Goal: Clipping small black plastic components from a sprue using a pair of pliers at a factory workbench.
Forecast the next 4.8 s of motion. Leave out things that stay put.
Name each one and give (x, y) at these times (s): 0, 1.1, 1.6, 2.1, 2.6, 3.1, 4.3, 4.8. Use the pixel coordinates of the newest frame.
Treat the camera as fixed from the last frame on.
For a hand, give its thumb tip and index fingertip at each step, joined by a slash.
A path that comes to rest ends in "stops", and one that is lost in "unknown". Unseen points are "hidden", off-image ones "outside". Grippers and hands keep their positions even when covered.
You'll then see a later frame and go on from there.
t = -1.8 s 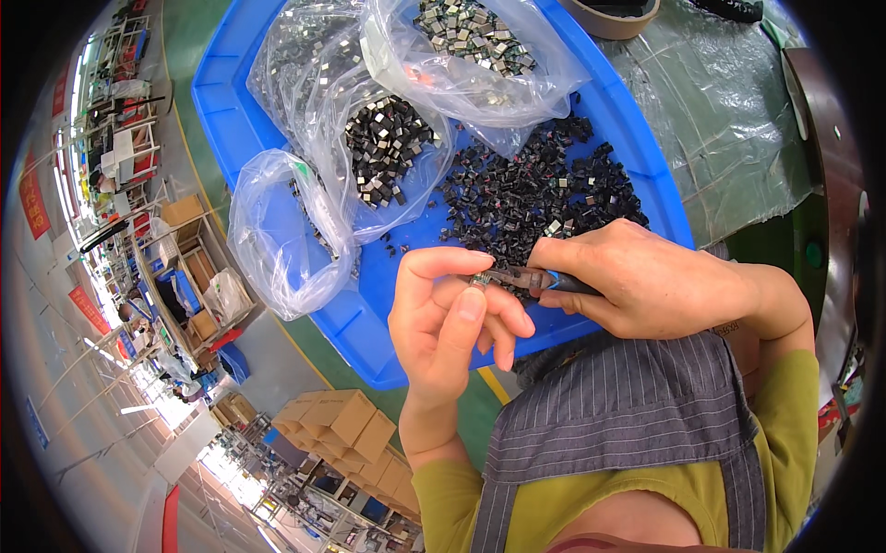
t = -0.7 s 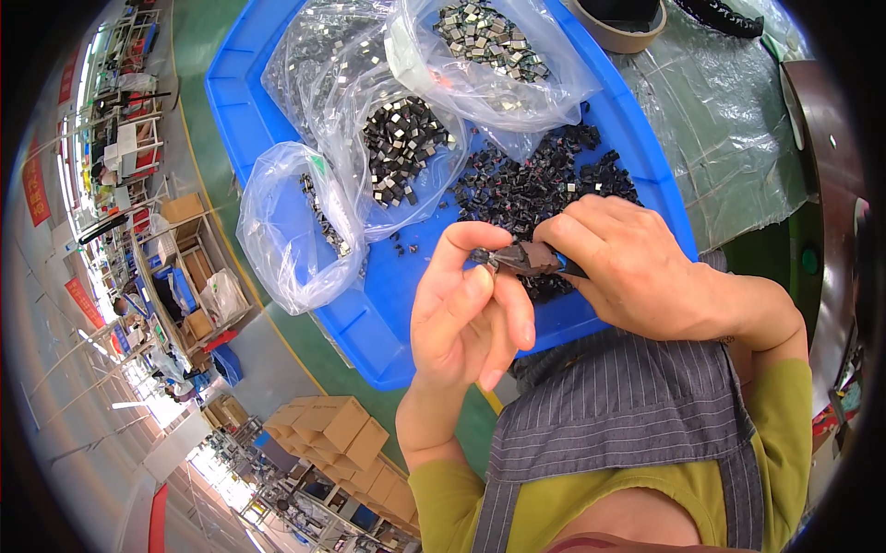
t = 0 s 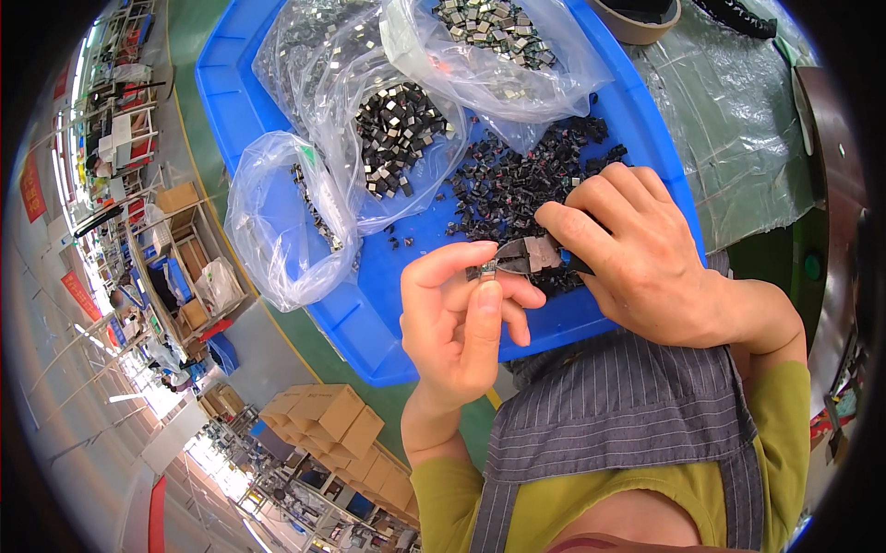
pliers with black and blue handles: (558, 254) (555, 259) (554, 261) (555, 268) (559, 275) (557, 282) (562, 261) (565, 253)
small black and silver component: (483, 272) (485, 274) (487, 276) (488, 276) (490, 276) (492, 288) (503, 261) (492, 266)
right hand: (596, 250)/(554, 216) (588, 251)/(557, 222) (589, 252)/(559, 227) (577, 279)/(562, 250) (564, 296)/(570, 265) (563, 310)/(552, 283) (551, 296)/(558, 261) (561, 281)/(565, 252)

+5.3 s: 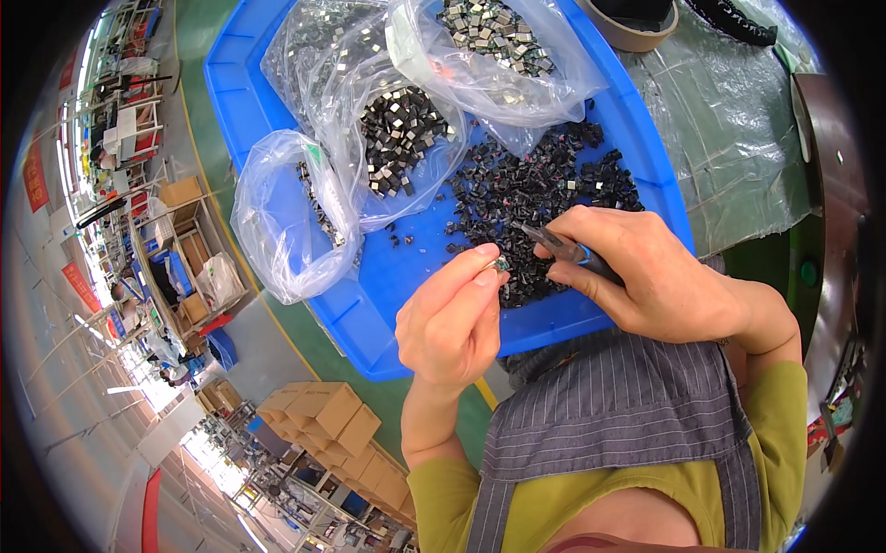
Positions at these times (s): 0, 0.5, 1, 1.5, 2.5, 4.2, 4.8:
pliers with black and blue handles: (577, 253) (595, 268) (574, 281) (579, 285) (572, 238) (559, 272) (556, 268)
small black and silver component: hidden hidden hidden hidden (519, 247) (504, 266) (503, 259)
left hand: (499, 267)/(483, 271) (501, 263)/(484, 268) (390, 85)/(378, 56) (426, 152)/(422, 142) (515, 259)/(498, 233) (501, 273)/(481, 240) (491, 263)/(476, 246)
right hand: (557, 276)/(561, 245) (577, 278)/(575, 236) (589, 284)/(563, 246) (582, 295)/(579, 258) (561, 256)/(541, 207) (556, 301)/(568, 277) (553, 299)/(563, 271)

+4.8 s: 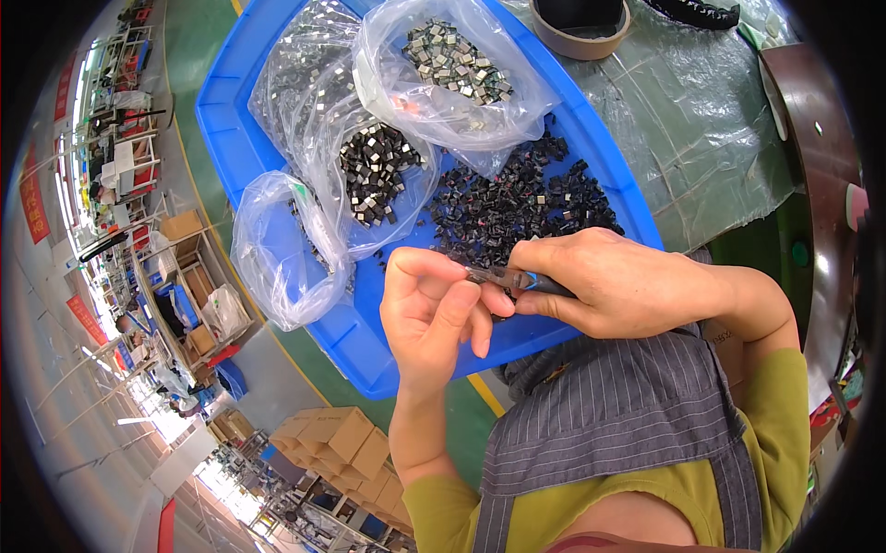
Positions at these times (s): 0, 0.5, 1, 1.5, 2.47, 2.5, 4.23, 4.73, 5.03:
small black and silver component: (475, 276) (474, 272) (481, 273) (491, 284) (474, 283) (474, 283) (472, 298) stops
left hand: (464, 282)/(449, 267) (467, 276)/(452, 260) (469, 273)/(462, 268) (477, 292)/(480, 251) (472, 298)/(454, 255) (472, 298)/(454, 255) (478, 301)/(457, 240) (478, 300)/(462, 239) (479, 292)/(465, 234)

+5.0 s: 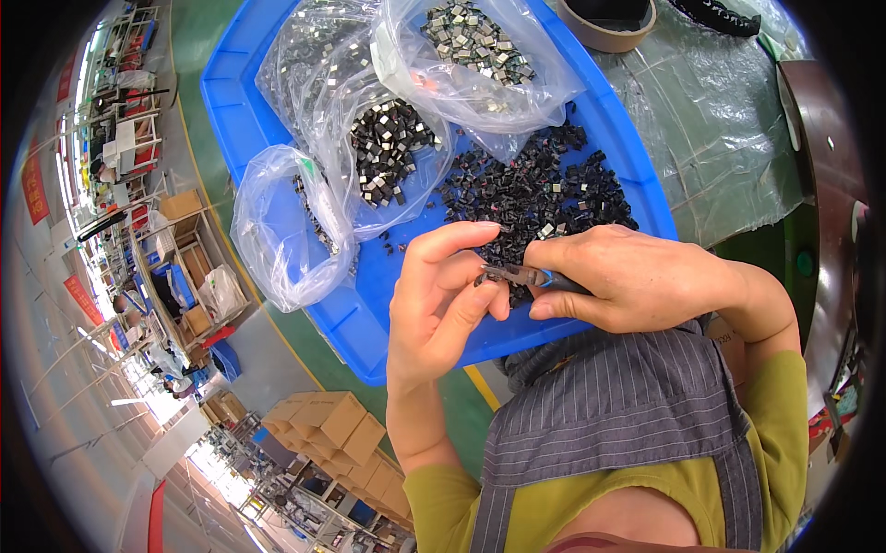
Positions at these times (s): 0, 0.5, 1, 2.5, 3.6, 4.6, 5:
pliers with black and blue handles: (543, 278) (544, 268) (545, 282) (547, 280) (547, 254) (570, 230) (635, 207)
small black and silver component: (485, 278) (485, 266) (487, 286) (496, 284) (501, 284) (524, 275) (520, 275)
left hand: (493, 279)/(481, 218) (495, 261)/(490, 239) (496, 285)/(492, 275) (492, 269)/(480, 265) (500, 275)/(489, 256) (518, 280)/(516, 281) (514, 278)/(514, 282)
right hand: (541, 309)/(550, 283) (538, 300)/(557, 269) (540, 312)/(550, 280) (542, 306)/(554, 276) (541, 280)/(556, 257) (546, 276)/(550, 259) (572, 234)/(565, 207)

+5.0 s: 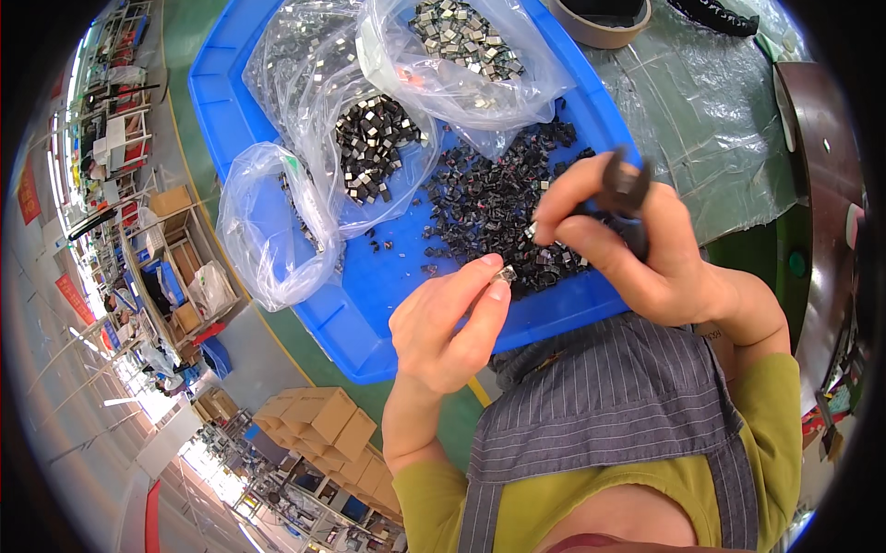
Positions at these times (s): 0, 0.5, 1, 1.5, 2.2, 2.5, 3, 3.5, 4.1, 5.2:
pliers with black and blue handles: (624, 207) (665, 281) (756, 134) (706, 86) (773, 118) (522, 230) (529, 239) (530, 239) (535, 244) (517, 281)
small black and silver component: hidden hidden hidden hidden (446, 201) (426, 234) (446, 252) (463, 251) (463, 253) (457, 284)
left hand: (500, 278)/(499, 283) (502, 281)/(501, 287) (304, 260)/(284, 257) (373, 184)/(368, 174) (444, 213)/(436, 203) (428, 251)/(411, 223) (449, 262)/(416, 211) (458, 259)/(442, 210) (461, 267)/(459, 222) (456, 289)/(432, 244)
right hand: (558, 235)/(552, 207) (599, 282)/(587, 242) (725, 122)/(715, 87) (681, 84)/(687, 61) (721, 121)/(702, 92) (525, 253)/(514, 219) (532, 255)/(487, 195) (529, 259)/(485, 195) (524, 265)/(517, 230) (524, 310)/(528, 280)

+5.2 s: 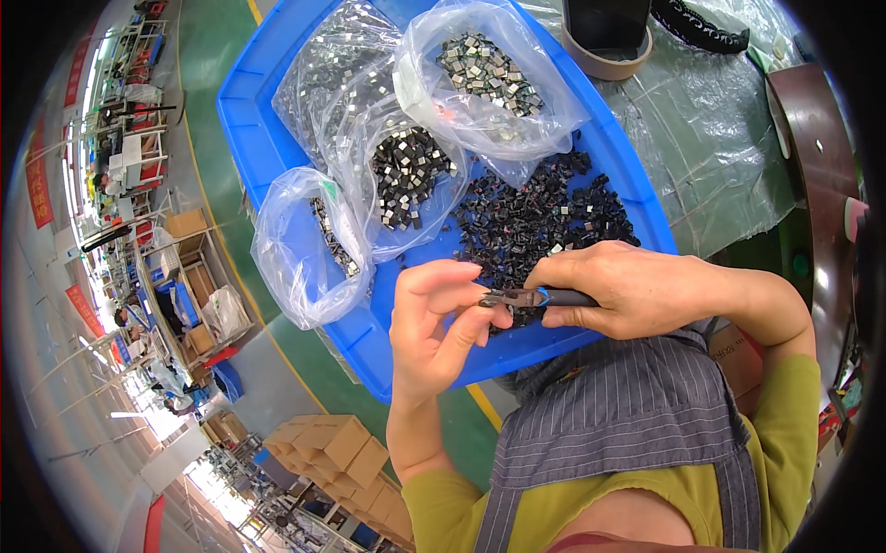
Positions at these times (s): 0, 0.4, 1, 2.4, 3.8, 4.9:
pliers with black and blue handles: (541, 297) (538, 297) (540, 286) (542, 289) (545, 269) (548, 296)
left hand: (488, 305)/(466, 264) (483, 307)/(466, 271) (487, 289)/(482, 265) (500, 306)/(496, 297) (474, 301)/(472, 259) (482, 301)/(481, 245)
right hand: (549, 323)/(551, 297) (546, 322)/(556, 295) (544, 314)/(563, 283) (546, 318)/(562, 285) (552, 293)/(554, 265) (557, 316)/(544, 291)

